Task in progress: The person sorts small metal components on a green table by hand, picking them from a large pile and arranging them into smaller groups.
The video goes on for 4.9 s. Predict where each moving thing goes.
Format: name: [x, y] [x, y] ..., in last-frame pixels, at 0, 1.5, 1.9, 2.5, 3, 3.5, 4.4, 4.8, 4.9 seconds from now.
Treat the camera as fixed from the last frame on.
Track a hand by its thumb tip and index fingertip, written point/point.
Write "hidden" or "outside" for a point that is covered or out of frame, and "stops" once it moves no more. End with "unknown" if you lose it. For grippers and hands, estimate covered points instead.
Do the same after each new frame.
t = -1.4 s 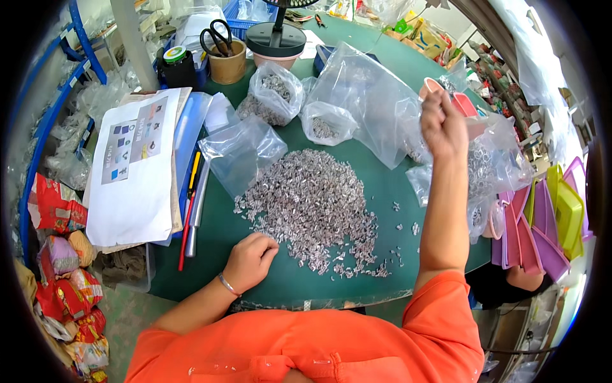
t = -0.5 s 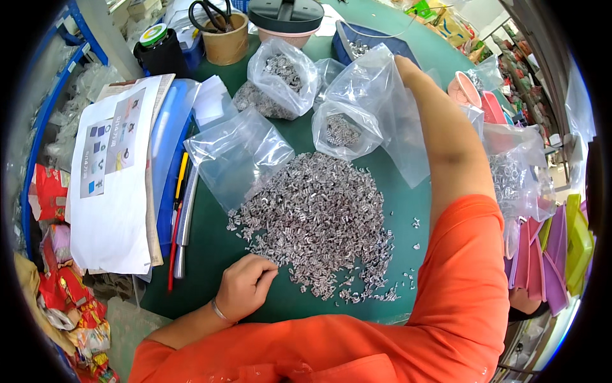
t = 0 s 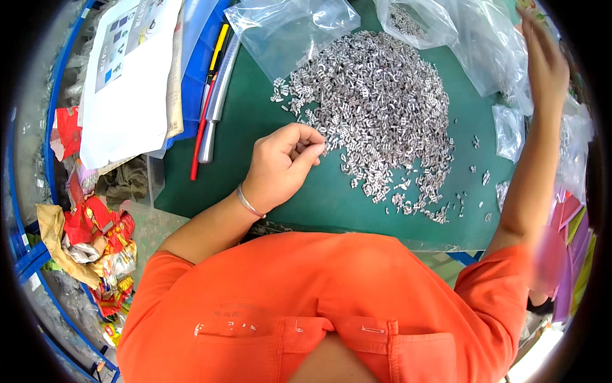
left hand: [320, 147]/[320, 140] [400, 207]/[425, 204] [383, 162]/[408, 151] [364, 163]/[395, 147] [363, 168]/[393, 149] [367, 170]/[396, 149] unknown
right hand: [527, 24]/[520, 13] [436, 217]/[442, 214] [471, 203]/[476, 200] [454, 215]/[458, 214] [451, 216]/[457, 216] [455, 209]/[461, 207] [434, 210]/[442, 207] stops

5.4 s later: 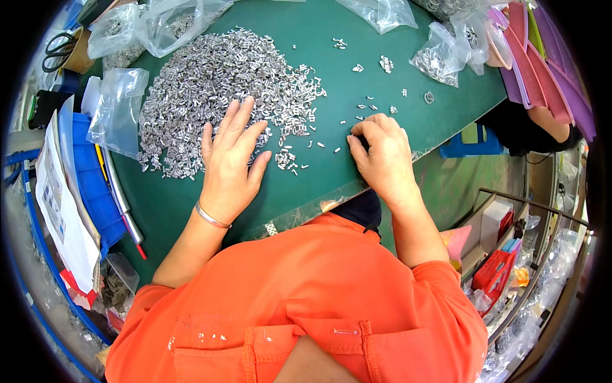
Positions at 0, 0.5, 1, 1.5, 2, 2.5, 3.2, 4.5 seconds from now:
right hand: [355, 137]/[358, 135] [356, 139]/[352, 132] [350, 153]/[350, 151] [336, 140]/[337, 134] [289, 141]/[278, 125] [316, 183]/[302, 141] [329, 116]/[322, 103] [335, 167]/[318, 157]

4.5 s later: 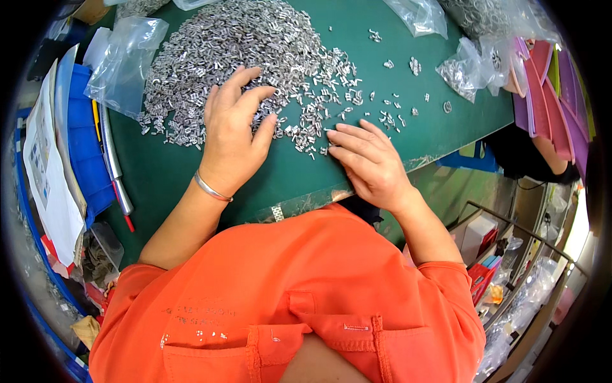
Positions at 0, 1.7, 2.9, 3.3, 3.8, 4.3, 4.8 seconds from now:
small silver metal link: hidden [305, 138] [305, 134] [253, 52] hidden hidden hidden
left hand: [265, 116]/[269, 90] [299, 136]/[306, 126] [293, 134]/[297, 124] [239, 55]/[240, 45] [236, 72]/[235, 41] [228, 104]/[222, 75] [228, 105]/[223, 77]
right hand: [350, 157]/[337, 144] [340, 113]/[341, 108] [366, 168]/[366, 165] [374, 160]/[375, 157] [412, 144]/[414, 141] [395, 78]/[395, 70] [384, 80]/[383, 72]

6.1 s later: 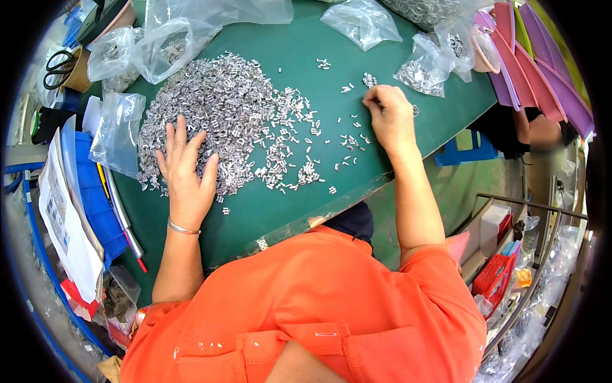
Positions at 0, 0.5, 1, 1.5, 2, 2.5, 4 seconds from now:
right hand: [368, 102]/[370, 100] [368, 100]/[367, 96] [370, 118]/[372, 112] [377, 143]/[380, 142] [381, 111]/[384, 108] [380, 124]/[382, 120] [363, 121]/[364, 116]

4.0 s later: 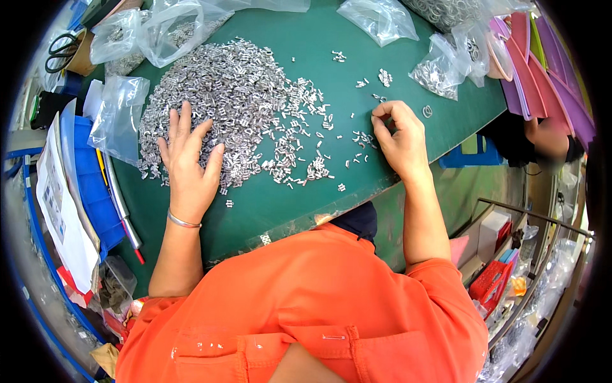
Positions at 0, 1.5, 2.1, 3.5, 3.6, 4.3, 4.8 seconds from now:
right hand: [377, 118]/[379, 113] [381, 123]/[383, 118] [380, 137]/[381, 134] [349, 58]/[348, 50] [351, 56]/[350, 48] [372, 129]/[373, 125] [363, 142]/[361, 138]

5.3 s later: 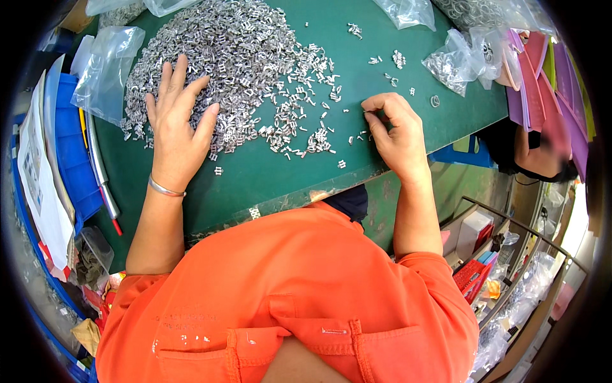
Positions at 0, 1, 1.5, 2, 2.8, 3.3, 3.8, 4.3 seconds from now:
right hand: [371, 114]/[369, 107] [354, 110]/[353, 103] [344, 126]/[343, 122] [344, 146]/[345, 140] [331, 151]/[337, 145] [332, 143]/[335, 138] [355, 130]/[356, 125] [343, 138]/[348, 132]

